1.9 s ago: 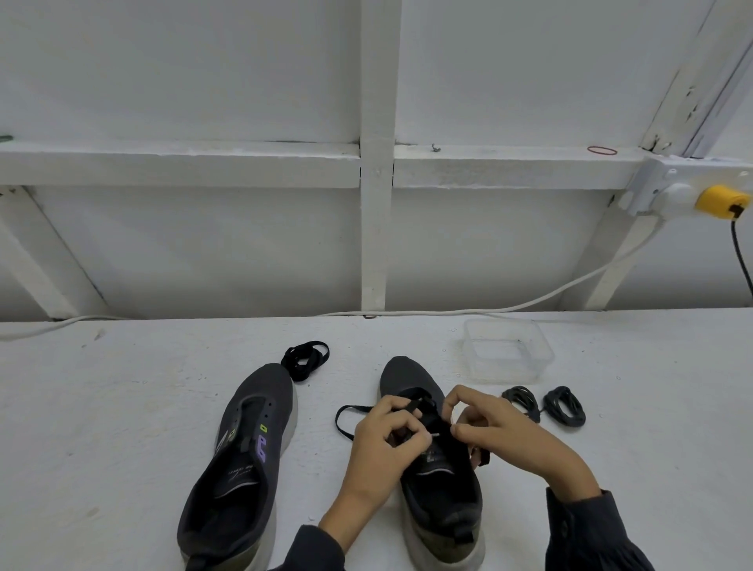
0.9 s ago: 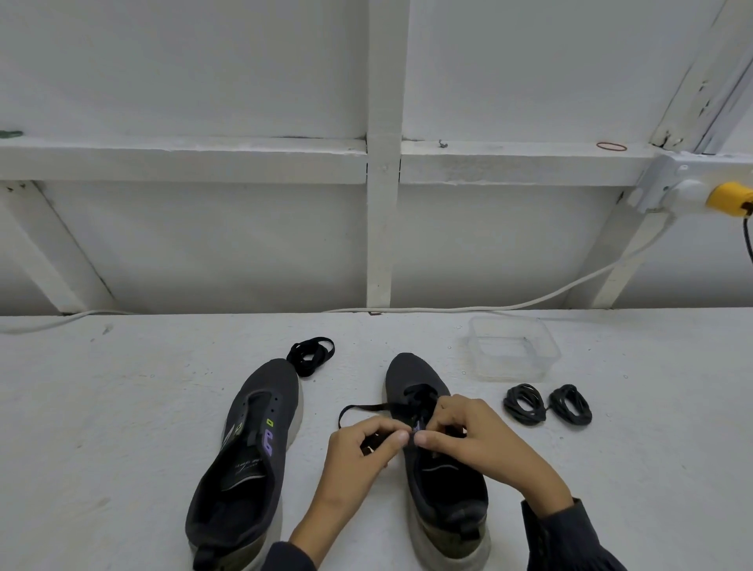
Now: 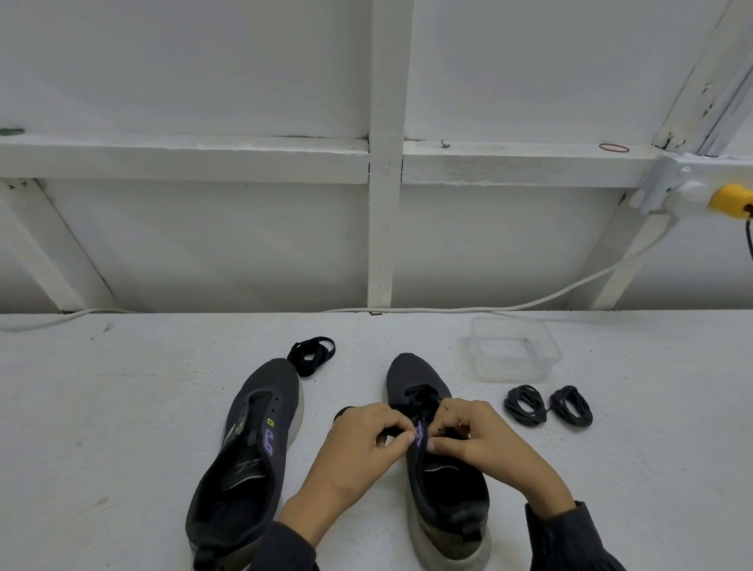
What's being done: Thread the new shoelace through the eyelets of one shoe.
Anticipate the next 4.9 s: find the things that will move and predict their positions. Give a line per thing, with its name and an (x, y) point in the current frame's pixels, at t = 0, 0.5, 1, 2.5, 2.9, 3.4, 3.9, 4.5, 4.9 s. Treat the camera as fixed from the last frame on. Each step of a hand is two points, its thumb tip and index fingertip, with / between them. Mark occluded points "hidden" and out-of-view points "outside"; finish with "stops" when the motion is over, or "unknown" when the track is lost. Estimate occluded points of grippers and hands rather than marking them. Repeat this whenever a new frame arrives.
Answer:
black flat shoelace: (421, 417) (421, 418) (423, 420) (419, 416) (422, 419) (434, 373) (428, 397) (443, 355) (436, 387)
left hand: (411, 431)/(417, 438) (420, 431)/(422, 417) (432, 442)/(434, 423) (437, 427)/(432, 392) (462, 431)/(461, 419) (459, 423)/(460, 417) (456, 411)/(461, 415) (459, 424)/(459, 420) (453, 408)/(458, 417)
right hand: (424, 444)/(429, 450) (422, 445)/(423, 446) (433, 447)/(430, 449) (428, 419)/(430, 419) (426, 421)/(423, 417) (435, 308)/(439, 306) (425, 393)/(433, 407) (443, 280)/(441, 292) (428, 393)/(447, 424)

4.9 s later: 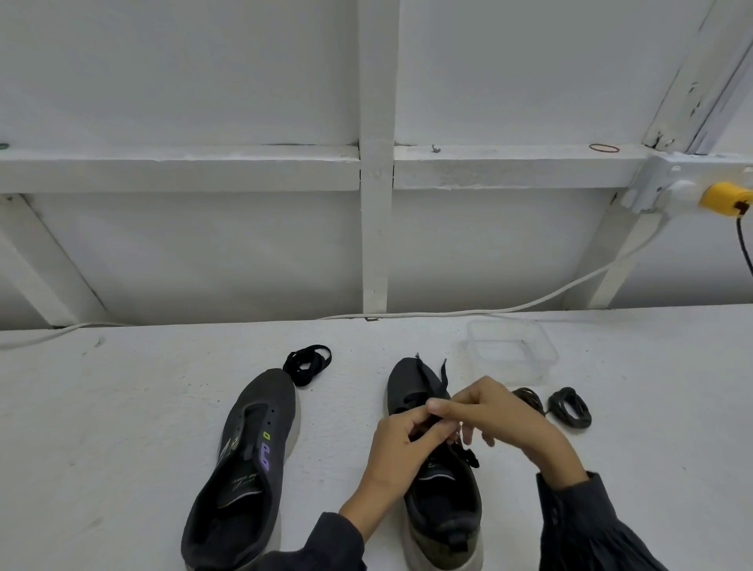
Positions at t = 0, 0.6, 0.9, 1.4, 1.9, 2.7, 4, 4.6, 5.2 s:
black flat shoelace: (433, 394) (436, 372) (425, 377) (425, 384) (431, 396) (431, 371) (429, 418) (420, 413) (423, 416)
left hand: (451, 415)/(456, 424) (462, 432)/(459, 426) (448, 411)/(455, 423) (452, 402)/(446, 409) (470, 447)/(451, 399) (467, 445)/(435, 392) (401, 406)/(415, 404) (360, 455)/(343, 415) (378, 405)/(391, 407)
right hand: (426, 401)/(445, 432) (426, 321)/(440, 336) (419, 333)/(423, 360) (424, 390)/(429, 392) (423, 379)/(429, 387) (425, 329)/(421, 320) (457, 418)/(452, 414) (444, 414)/(441, 400) (438, 413)/(435, 411)

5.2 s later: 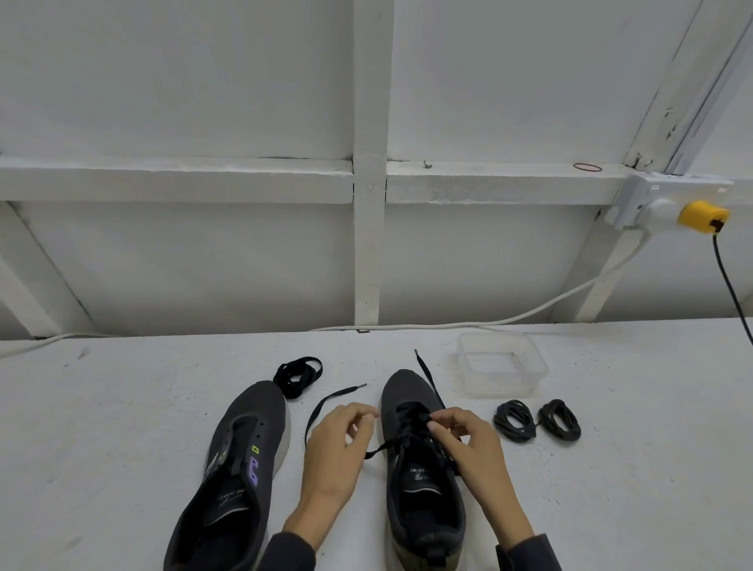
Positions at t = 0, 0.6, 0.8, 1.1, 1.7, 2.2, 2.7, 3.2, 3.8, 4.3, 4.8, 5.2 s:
left hand: (369, 418)/(383, 419) (406, 408)/(403, 409) (406, 413)/(405, 412) (401, 408)/(398, 416) (409, 421)/(411, 415) (390, 418)/(395, 423) (400, 412)/(397, 423) (392, 416)/(397, 429) (400, 417)/(388, 418) (407, 431)/(407, 437) (396, 430)/(398, 442) (405, 428)/(405, 438)
right hand: (429, 425)/(427, 423) (432, 424)/(432, 428) (424, 418)/(427, 423) (427, 414)/(432, 426) (428, 430)/(430, 436) (442, 428)/(451, 441) (430, 419)/(434, 433) (439, 426)/(444, 436) (441, 423)/(454, 439) (427, 437)/(429, 450) (439, 438)/(444, 447) (433, 432)/(436, 446)

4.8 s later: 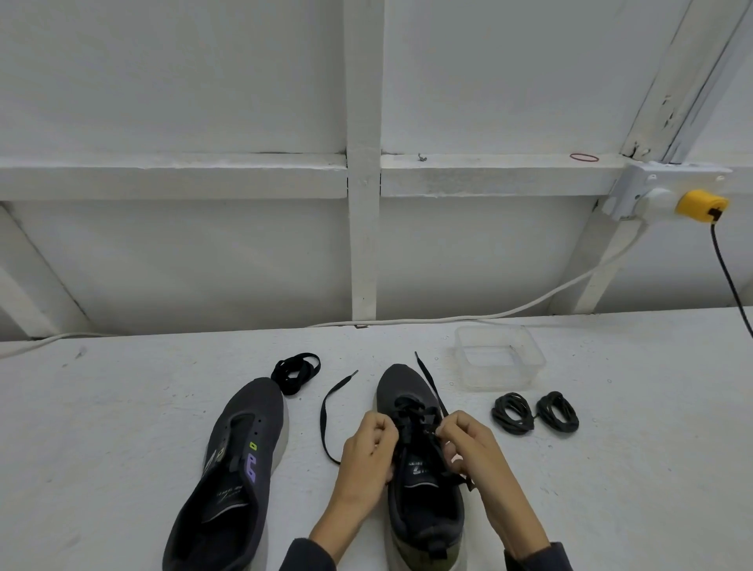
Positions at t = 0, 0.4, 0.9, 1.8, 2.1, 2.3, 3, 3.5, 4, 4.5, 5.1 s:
left hand: (393, 424)/(395, 436) (402, 423)/(403, 432) (404, 410)/(399, 434) (400, 411)/(401, 429) (389, 415)/(394, 428) (378, 411)/(388, 426) (410, 429)/(412, 440) (389, 431)/(391, 447) (394, 425)/(396, 445) (408, 416)/(403, 441) (382, 423)/(384, 441)
right hand: (436, 432)/(441, 441) (430, 426)/(433, 440) (427, 417)/(433, 438) (427, 426)/(431, 439) (430, 426)/(432, 438) (436, 418)/(440, 437) (425, 438)/(429, 449) (437, 433)/(443, 448) (440, 435)/(446, 447) (426, 422)/(436, 445) (438, 432)/(449, 447)

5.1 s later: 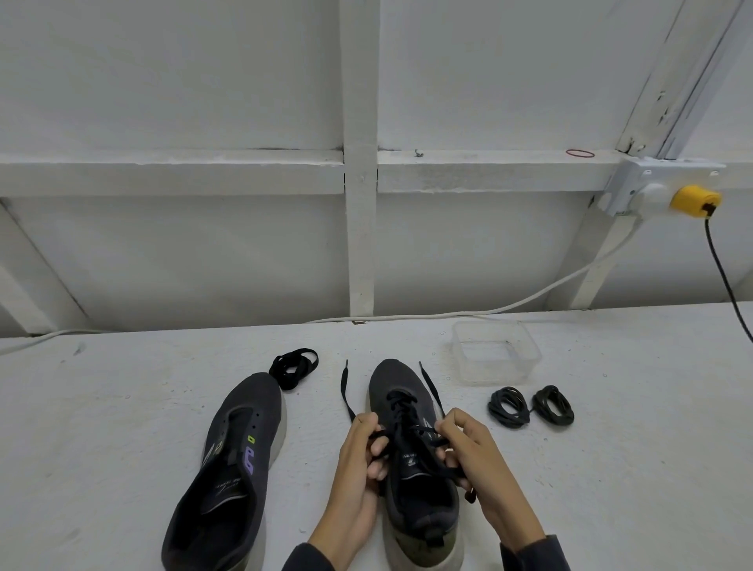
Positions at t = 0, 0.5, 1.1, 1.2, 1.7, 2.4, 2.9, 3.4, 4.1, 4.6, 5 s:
black flat shoelace: (411, 430) (410, 429) (405, 409) (407, 410) (412, 395) (415, 352) (415, 344) (415, 333) (422, 326) (429, 331) (416, 321)
left hand: (379, 416)/(380, 434) (373, 411)/(379, 423) (408, 382)/(407, 375) (389, 371)/(388, 367) (450, 439)/(417, 390) (449, 443)/(421, 397) (449, 446)/(422, 400) (417, 355)/(416, 364) (409, 285)/(419, 300) (409, 288)/(414, 301) (396, 293)/(397, 289)
right hand: (434, 425)/(445, 440) (433, 418)/(451, 445) (391, 413)/(399, 418) (396, 393)/(403, 401) (391, 371)/(411, 378) (406, 304)/(417, 315) (406, 283)/(421, 295) (400, 289)/(409, 298) (427, 267)/(418, 267) (412, 276)/(398, 271) (408, 302)/(414, 307)

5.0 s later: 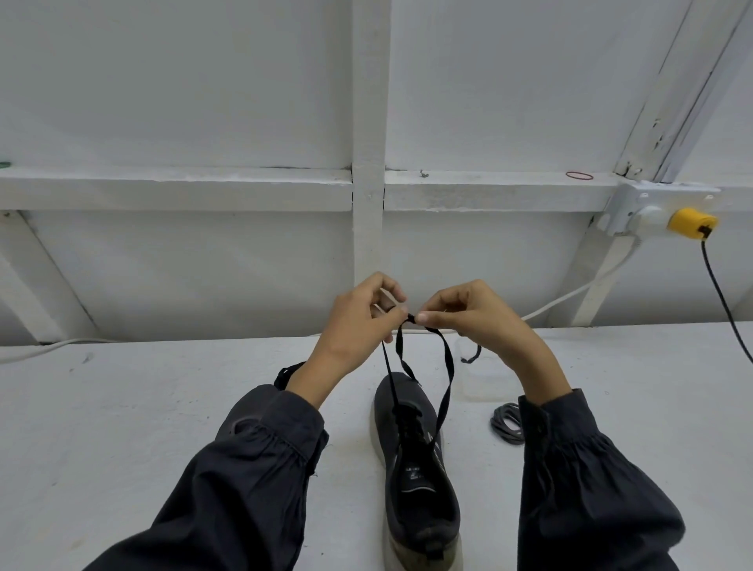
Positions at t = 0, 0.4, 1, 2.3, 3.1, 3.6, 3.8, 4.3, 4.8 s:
black flat shoelace: (421, 336) (425, 341) (431, 343) (401, 377) (399, 415) (400, 414) (404, 429) (410, 435) (415, 445)
left hand: (402, 308)/(403, 304) (405, 310)/(408, 316) (412, 315)/(419, 325) (314, 347)/(314, 353) (332, 395)/(332, 357) (386, 416)/(388, 417) (346, 404)/(350, 410) (392, 435)/(404, 422) (404, 440)/(397, 447)
right hand: (414, 317)/(419, 322) (421, 305)/(418, 319) (434, 295)/(436, 310) (474, 361)/(473, 352) (409, 419)/(407, 419) (411, 412)/(415, 419) (451, 423)/(452, 429) (432, 446)/(422, 430) (440, 443)/(439, 445)

